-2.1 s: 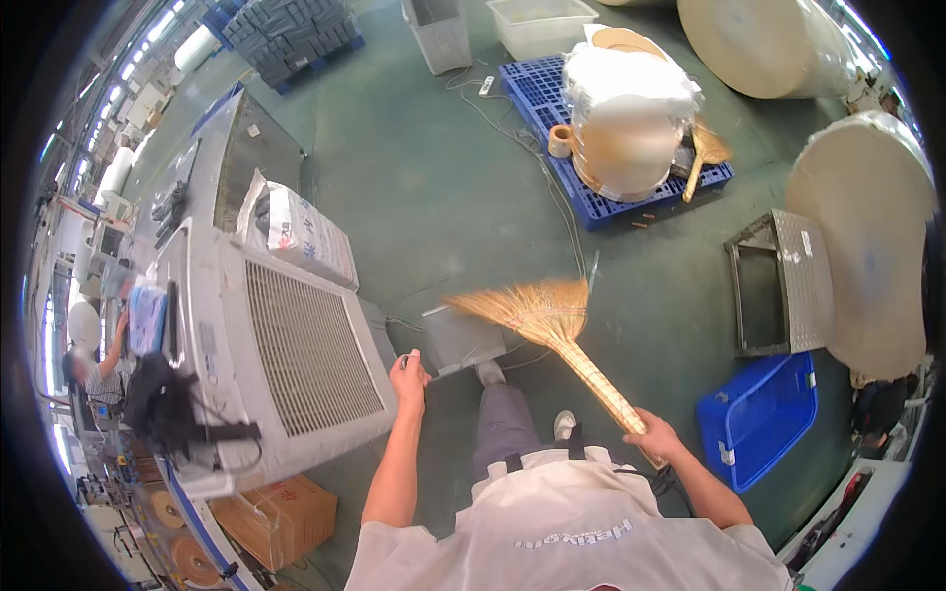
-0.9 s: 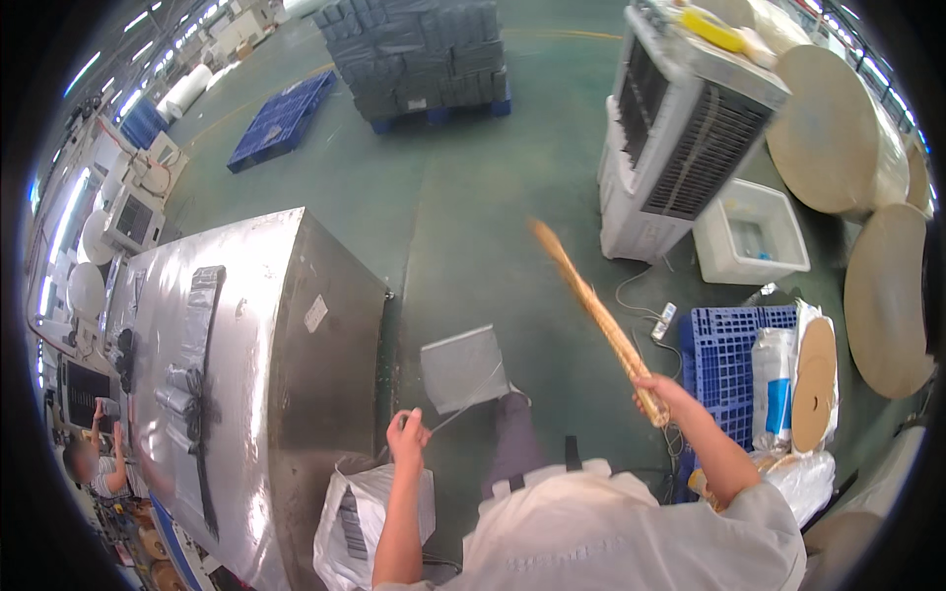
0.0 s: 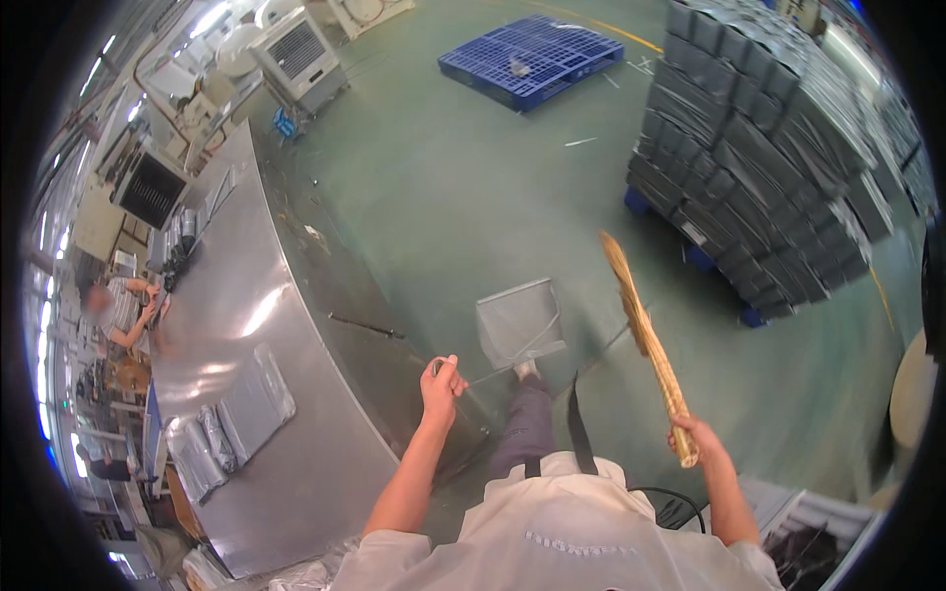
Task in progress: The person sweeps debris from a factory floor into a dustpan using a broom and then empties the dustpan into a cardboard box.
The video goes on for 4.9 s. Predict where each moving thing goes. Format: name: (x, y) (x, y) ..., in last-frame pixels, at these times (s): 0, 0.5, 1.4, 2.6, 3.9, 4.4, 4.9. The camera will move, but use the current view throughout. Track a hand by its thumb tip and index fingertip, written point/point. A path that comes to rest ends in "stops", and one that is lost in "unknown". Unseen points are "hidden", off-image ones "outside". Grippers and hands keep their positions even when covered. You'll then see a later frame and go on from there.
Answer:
straw broom: (645, 328) (592, 147) (585, 91) (647, 41) (723, 60) (707, 59) (693, 62)
long-handled metal dustpan: (520, 324) (447, 192) (514, 86) (602, 26) (676, 39) stops
left hand: (452, 358)/(451, 372) (414, 188)/(414, 194) (465, 71)/(467, 72) (580, 0)/outside (665, 30)/(662, 32) stops
right hand: (675, 416)/(675, 418) (627, 196)/(628, 206) (615, 97)/(622, 101) (669, 44)/(676, 49) (712, 61)/(713, 64) (730, 61)/(732, 64) (684, 52)/(691, 61)

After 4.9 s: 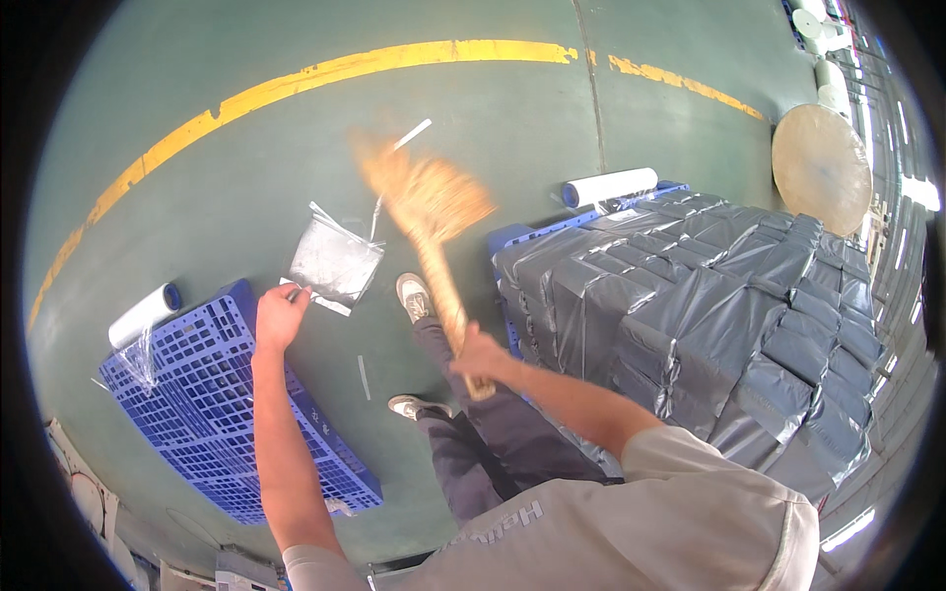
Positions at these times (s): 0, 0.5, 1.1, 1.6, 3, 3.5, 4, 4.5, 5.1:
straw broom: (426, 236) (519, 210) (550, 190) (543, 187) (445, 268) (436, 173) (514, 73) (438, 244) (522, 212)
long-handled metal dustpan: (334, 263) (335, 266) (349, 257) (346, 256) (334, 267) (340, 267) (341, 262) (332, 263) (324, 324)
left hand: (308, 290)/(300, 293) (313, 329)/(303, 333) (307, 307)/(294, 320) (310, 307)/(296, 320) (311, 307)/(299, 318) (312, 317)/(301, 324) (325, 308)/(313, 322) (335, 280)/(324, 289) (355, 415)/(346, 421)
right hand: (458, 362)/(477, 332) (557, 361)/(573, 327) (565, 357)/(569, 330) (556, 341)/(561, 315) (564, 409)/(563, 369) (436, 266)/(435, 262) (514, 135)/(518, 128) (541, 346)/(532, 298) (567, 341)/(583, 301)

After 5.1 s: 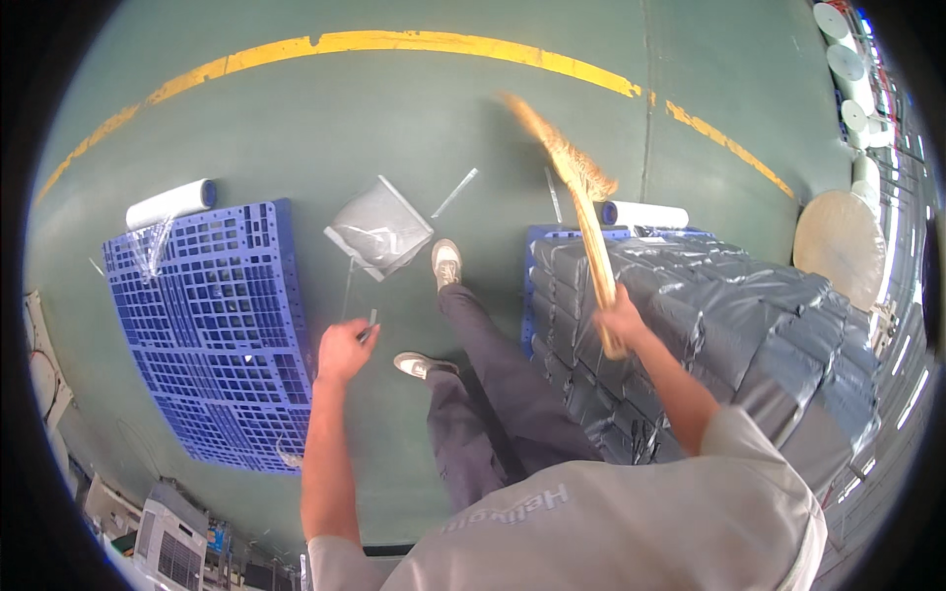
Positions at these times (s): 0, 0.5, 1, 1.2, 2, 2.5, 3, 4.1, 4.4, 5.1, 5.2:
straw broom: (579, 192) (447, 294) (481, 266) (419, 320) (408, 365) (452, 394) (406, 380) (460, 432) (491, 411) (407, 119) (381, 50)
long-handled metal dustpan: (380, 229) (352, 365) (356, 416) (361, 423) (369, 444) (363, 455) (367, 456) (365, 461) (362, 455) (194, 300) (160, 260)
left hand: (377, 330)/(365, 336) (363, 441)/(357, 447) (370, 476)/(369, 487) (376, 478)/(374, 489) (354, 464)/(351, 464) (364, 476)/(360, 476) (361, 478)/(359, 479) (378, 483)/(373, 481) (376, 483)/(373, 481) (199, 373)/(222, 378) (156, 324)/(180, 324)
right hand: (597, 316)/(615, 286) (477, 392)/(480, 368) (483, 335)/(491, 330) (456, 410)/(471, 380) (443, 424)/(449, 403) (535, 469)/(534, 441) (477, 432)/(469, 401) (540, 495)/(534, 467) (551, 493)/(556, 462) (508, 261)/(515, 245) (492, 189)/(499, 181)

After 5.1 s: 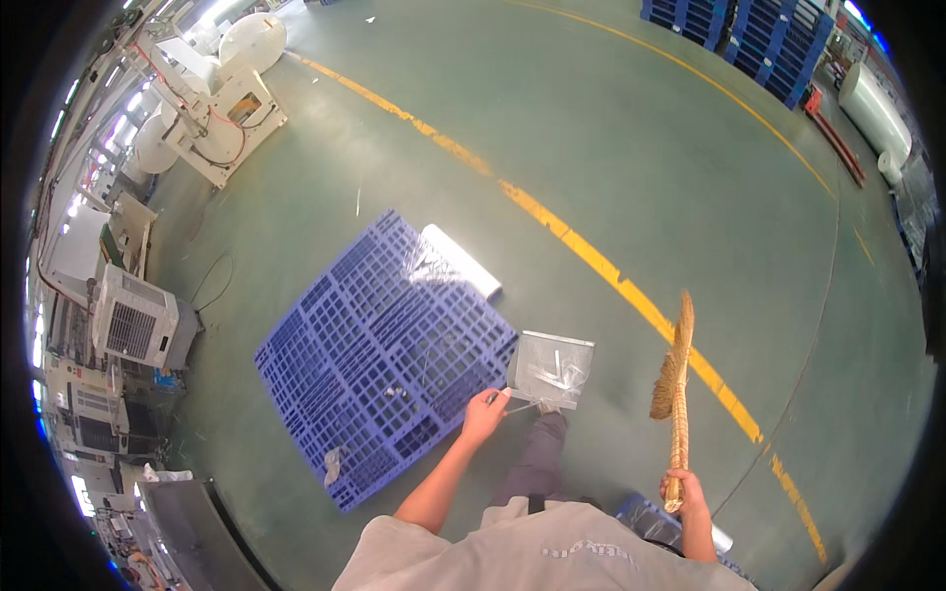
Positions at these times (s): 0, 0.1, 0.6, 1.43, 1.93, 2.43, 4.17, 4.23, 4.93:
straw broom: (678, 392) (690, 356) (679, 237) (430, 70) (363, 118) (425, 125) (463, 130) (470, 126) (582, 192)
long-handled metal dustpan: (551, 369) (551, 334) (492, 183) (379, 124) (412, 145) (425, 154) (517, 132) (530, 125) (633, 187)
left hand: (508, 393)/(505, 406) (515, 349)/(514, 362) (469, 195)/(471, 210) (399, 112)/(405, 123) (435, 132)/(449, 135) (434, 152)/(447, 156) (503, 112)/(510, 119) (516, 107)/(522, 116) (636, 165)/(639, 161)
right hand: (671, 471)/(673, 468) (688, 439)/(689, 439) (695, 277)/(693, 283) (472, 64)/(471, 64) (390, 103)/(391, 103) (444, 73)/(433, 86) (445, 79)/(435, 95) (450, 78)/(441, 95) (518, 135)/(519, 162)

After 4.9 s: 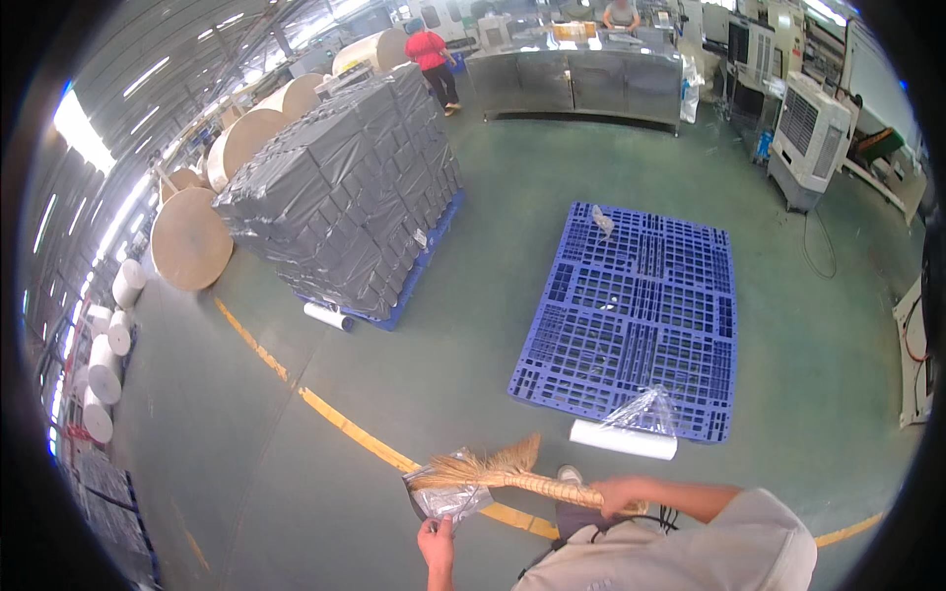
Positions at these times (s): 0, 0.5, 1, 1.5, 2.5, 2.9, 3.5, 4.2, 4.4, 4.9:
straw broom: (506, 476) (436, 331) (472, 211) (487, 150) (596, 100) (649, 96) (707, 91) (753, 103) (764, 119) (745, 111)
long-handled metal dustpan: (448, 489) (380, 331) (432, 185) (460, 131) (581, 82) (642, 74) (695, 76) (719, 94) (721, 102) (719, 108)
left hand: (448, 517)/(447, 527) (381, 349)/(377, 359) (421, 203)/(411, 207) (452, 140)/(444, 141) (575, 86)/(569, 85) (634, 76)/(628, 75) (688, 77)/(683, 76) (710, 92)/(706, 90) stops
right hand: (606, 513)/(593, 490) (508, 372)/(506, 356) (493, 253)/(504, 248) (494, 170)/(507, 172) (589, 106)/(601, 113) (628, 91)/(642, 103) (703, 86)/(711, 97) (747, 104)/(752, 109) (758, 119)/(760, 123) (744, 99)/(748, 108)

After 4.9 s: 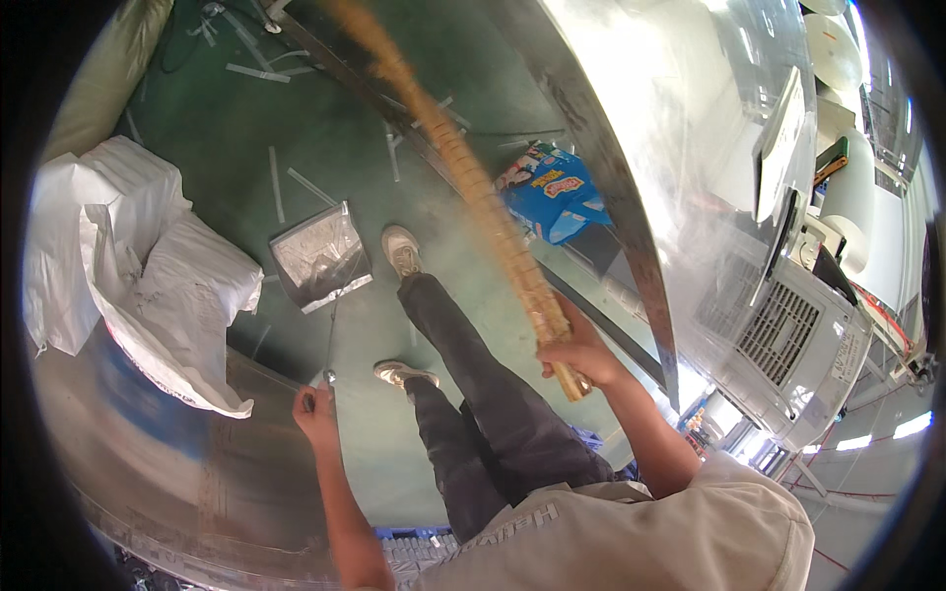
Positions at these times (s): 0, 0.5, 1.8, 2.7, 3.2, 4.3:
straw broom: (451, 148) (519, 144) (451, 161) (397, 139) (463, 38) (142, 23)
long-handled metal dustpan: (321, 257) (321, 258) (317, 271) (310, 270) (289, 278) (246, 288)
left hand: (320, 383)/(321, 401) (316, 382)/(317, 402) (323, 369)/(322, 388) (324, 359)/(323, 378) (328, 366)/(326, 383) (320, 387)/(319, 405)
right hand: (540, 344)/(539, 298) (498, 213)/(499, 200) (532, 321)/(526, 274) (450, 227)/(450, 215) (421, 82)/(425, 85) (218, 77)/(231, 36)

